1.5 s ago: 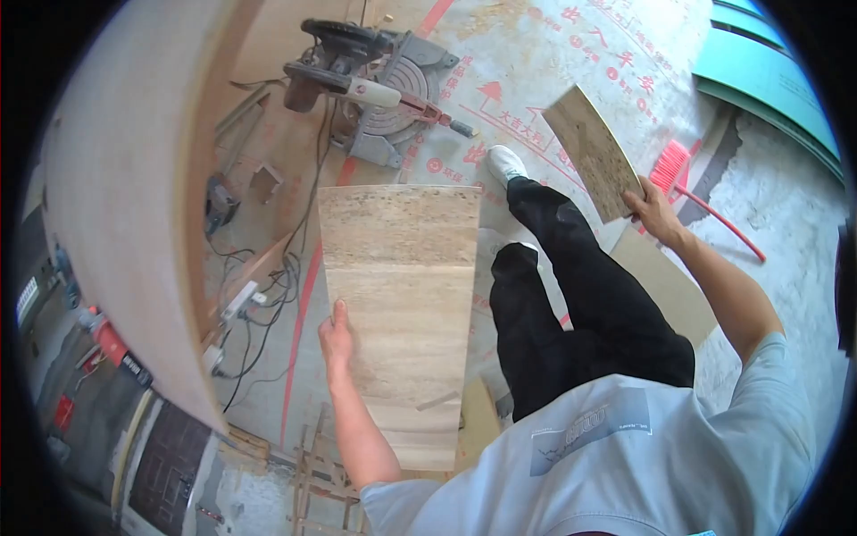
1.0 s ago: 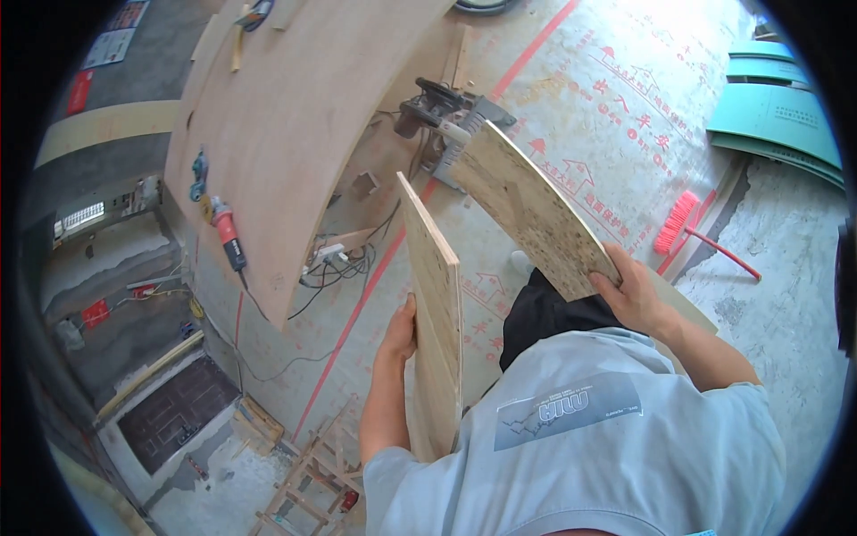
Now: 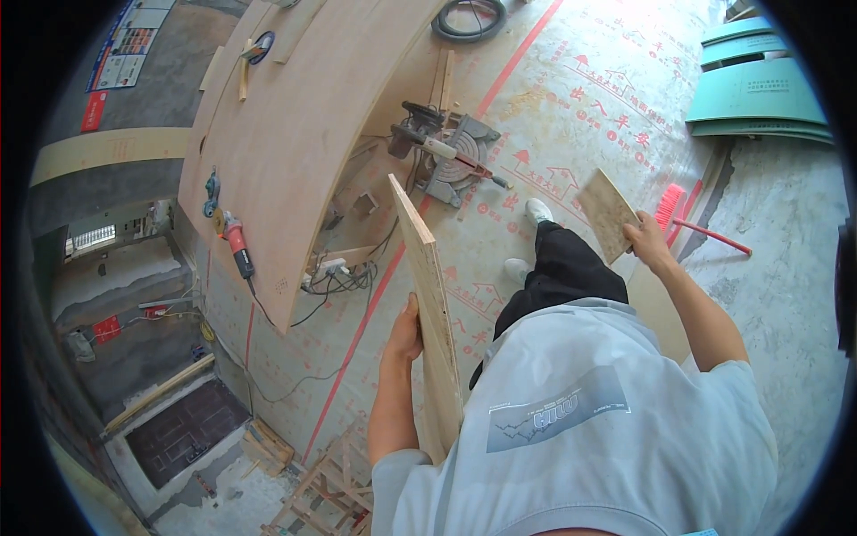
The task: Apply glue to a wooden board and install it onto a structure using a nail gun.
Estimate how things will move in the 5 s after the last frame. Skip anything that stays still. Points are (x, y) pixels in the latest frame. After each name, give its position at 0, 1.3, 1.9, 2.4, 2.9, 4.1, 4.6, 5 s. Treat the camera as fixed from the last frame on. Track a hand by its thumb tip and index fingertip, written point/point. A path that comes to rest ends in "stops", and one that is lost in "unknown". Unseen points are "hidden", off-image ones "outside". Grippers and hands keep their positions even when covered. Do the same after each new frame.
large plywood board: (431, 308) (272, 371) (281, 424) (262, 425) (223, 412) (161, 276) (149, 208) (143, 147)
left hand: (422, 297)/(426, 314) (237, 429)/(251, 413) (261, 448)/(266, 436) (286, 447)/(300, 443) (254, 432)/(262, 428) (167, 309)/(167, 317) (143, 233)/(144, 239) (134, 170)/(135, 177)
right hand: (626, 226)/(627, 222) (374, 303)/(375, 291) (312, 350)/(323, 358) (288, 410)/(293, 407) (241, 406)/(247, 404) (160, 248)/(163, 251) (157, 233)/(160, 237) (158, 202)/(161, 204)

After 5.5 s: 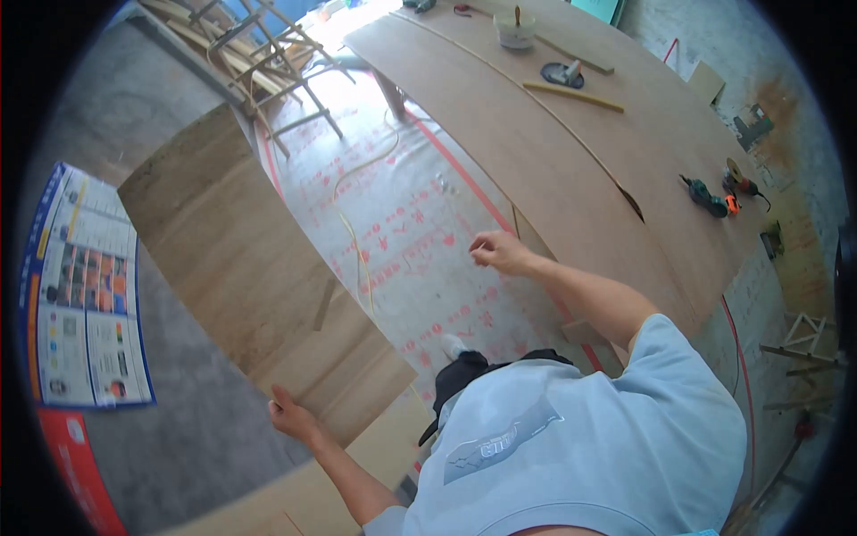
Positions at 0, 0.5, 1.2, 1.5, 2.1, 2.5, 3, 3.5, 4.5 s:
large plywood board: (254, 275) (281, 215) (297, 185) (299, 184) (294, 192) (291, 188) (297, 163) (333, 90) (418, 99)
long thin wooden strip: (533, 98) (508, 76) (449, 142) (426, 170) (503, 257) (488, 252) hidden hidden hidden
left hand: (274, 384)/(289, 406) (245, 268)/(250, 285) (259, 206)/(258, 220) (263, 197)/(262, 209) (254, 195)/(250, 205) (249, 187)/(244, 198) (248, 159)/(244, 171) (283, 87)/(274, 94) (393, 57)/(383, 62)
right hand: (475, 254)/(474, 253) (516, 113)/(526, 100) (469, 107)/(473, 112) (469, 217)/(473, 228) (498, 266)/(507, 267) (490, 260)/(497, 269) (410, 196)/(423, 189) (306, 84)/(309, 73) (559, 103)/(561, 95)

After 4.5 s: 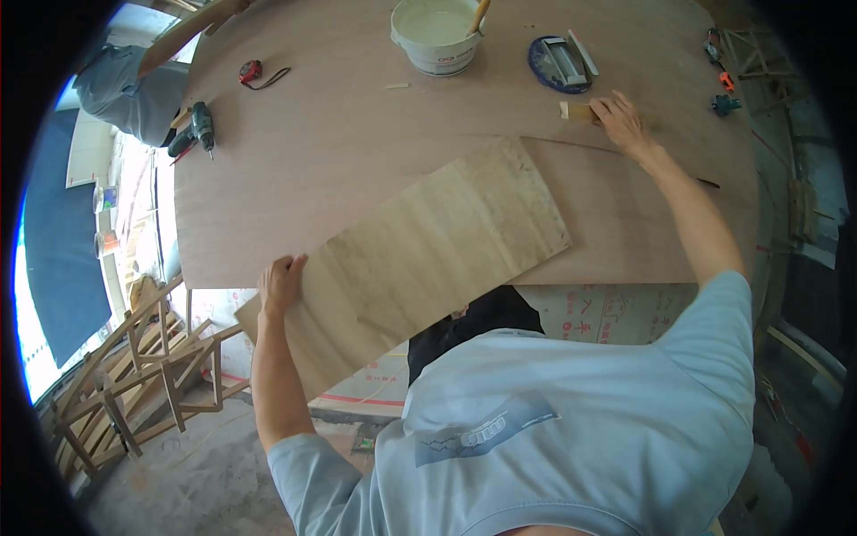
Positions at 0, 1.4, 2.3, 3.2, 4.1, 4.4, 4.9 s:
large plywood board: (412, 257) (440, 219) (438, 220) (435, 226) (432, 226) (409, 222) (360, 233)
short wooden stick: (596, 113) (398, 237) (448, 222) (504, 189) (576, 268) (528, 240) (649, 207)
left hand: (305, 255)/(297, 270) (356, 317)/(359, 304) (330, 309)/(346, 302) (321, 307)/(340, 295) (331, 300)/(339, 288) (306, 300)/(310, 284) (223, 277)/(223, 263)
right hand: (595, 120)/(589, 106) (450, 270)/(439, 245) (490, 260)/(488, 244) (523, 241)/(519, 209) (565, 305)/(576, 281) (541, 294)/(558, 270) (619, 234)/(644, 228)

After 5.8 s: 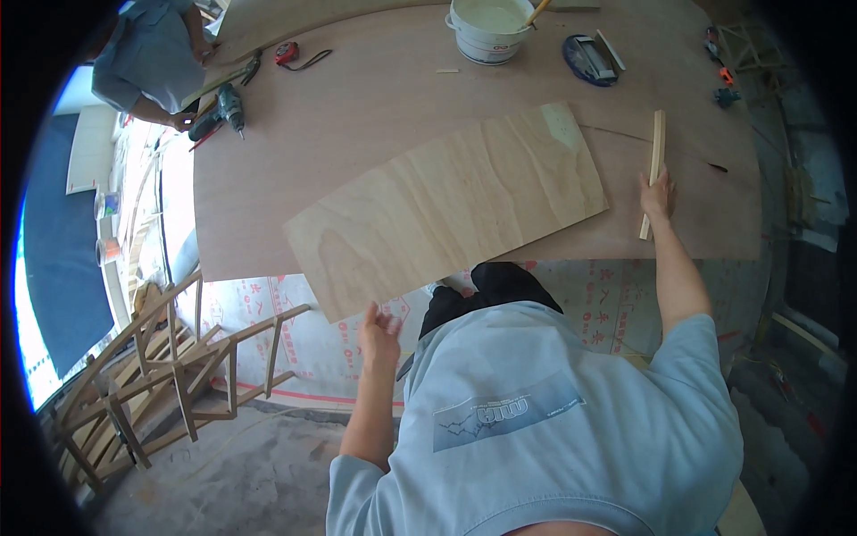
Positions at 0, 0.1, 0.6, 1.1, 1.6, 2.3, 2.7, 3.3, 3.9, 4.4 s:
large plywood board: (449, 208) (449, 208) (446, 210) (437, 215) (435, 213) (449, 207) (452, 225) stops
short wooden stick: (655, 172) (654, 173) (464, 183) (493, 202) (411, 208) (644, 187) hidden hidden (643, 186) (643, 186)
white glue bucket: (490, 28) (490, 28) (490, 28) (490, 28) (490, 28) (490, 28) (490, 28) (490, 28) (495, 58) (492, 78)
wooden-handled glue brush: (534, 15) (534, 15) (534, 15) (534, 15) (534, 15) (534, 15) (532, 14) (504, 6) (551, 54) (532, 82)
left hand: (367, 301)/(370, 303) (376, 302)/(385, 300) (359, 295)/(361, 287) (366, 293)/(377, 287) (365, 296)/(383, 293) (386, 289)/(397, 282) (382, 298)/(392, 295) (439, 112)/(447, 117) (478, 77)/(470, 79) (417, 174)/(407, 163)
right hand: (643, 177)/(662, 168) (646, 180)/(664, 177) (487, 233)/(484, 194) (480, 230)/(485, 193) (454, 248)/(439, 213) (637, 150)/(657, 142) (514, 1)/(527, 5) outside/(508, 4) (577, 66)/(571, 66) (563, 108)/(554, 114)

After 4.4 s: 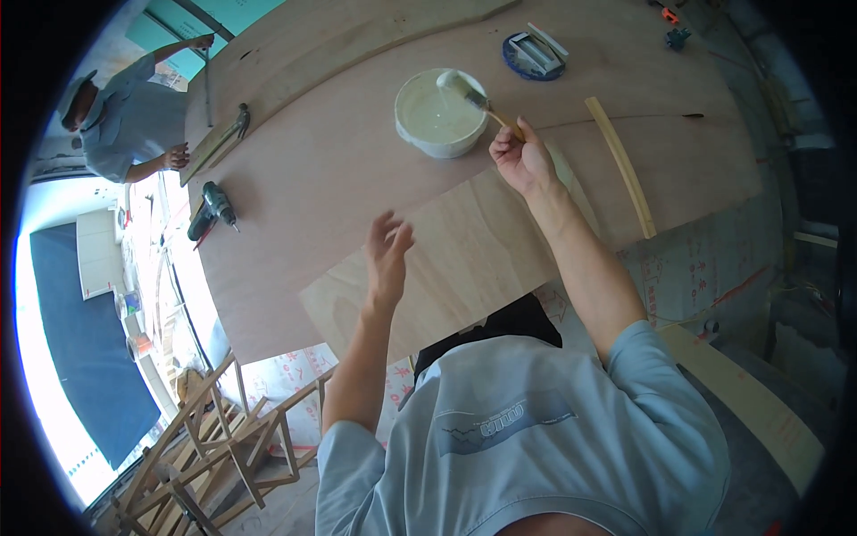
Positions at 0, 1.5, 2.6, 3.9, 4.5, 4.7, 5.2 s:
large plywood board: (449, 261) (445, 231) (448, 241) stops
wooden-handled glue brush: (482, 103) (610, 281) (644, 252) (577, 291) (640, 246) (655, 242) (660, 241)
left hand: (403, 228)/(393, 217) (338, 346)/(348, 341) stops
right hand: (522, 117)/(515, 127) (640, 309)/(633, 300) (655, 259)/(650, 256) (590, 303)/(589, 299) (657, 247)/(652, 249) (663, 249)/(658, 250) (671, 246)/(667, 247)

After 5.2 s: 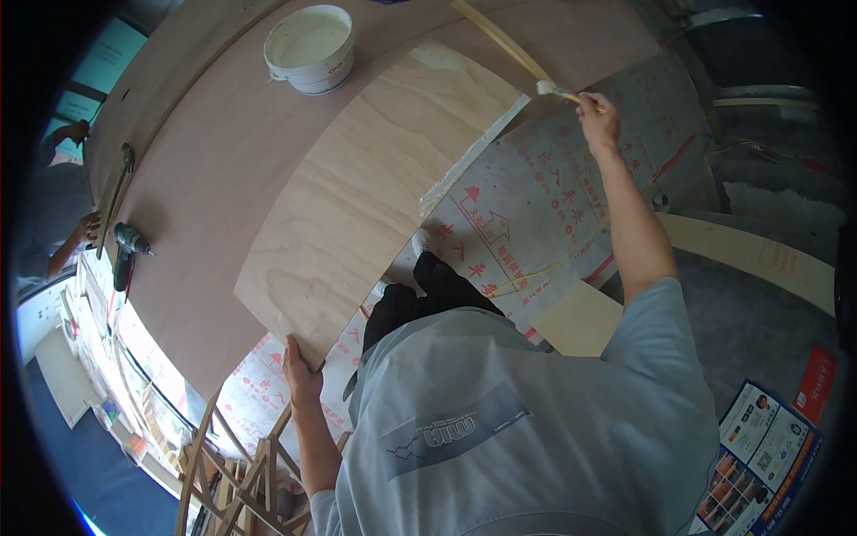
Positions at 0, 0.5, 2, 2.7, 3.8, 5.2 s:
large plywood board: (368, 194) (368, 203) (360, 214) (363, 207) (355, 222) (352, 227)
wooden-handled glue brush: (568, 95) (443, 247) (324, 40) (343, 39) (402, 321) (372, 369)
left hand: (289, 337)/(299, 328) (291, 336)/(302, 328) (287, 335)/(303, 325) (296, 333)/(311, 325) (296, 313)/(313, 303) (295, 311)/(314, 298)
right hand: (581, 96)/(577, 99) (473, 239)/(469, 240) (311, 38)/(323, 32) (384, 44)/(379, 40) (423, 335)/(420, 325) (390, 373)/(390, 365)

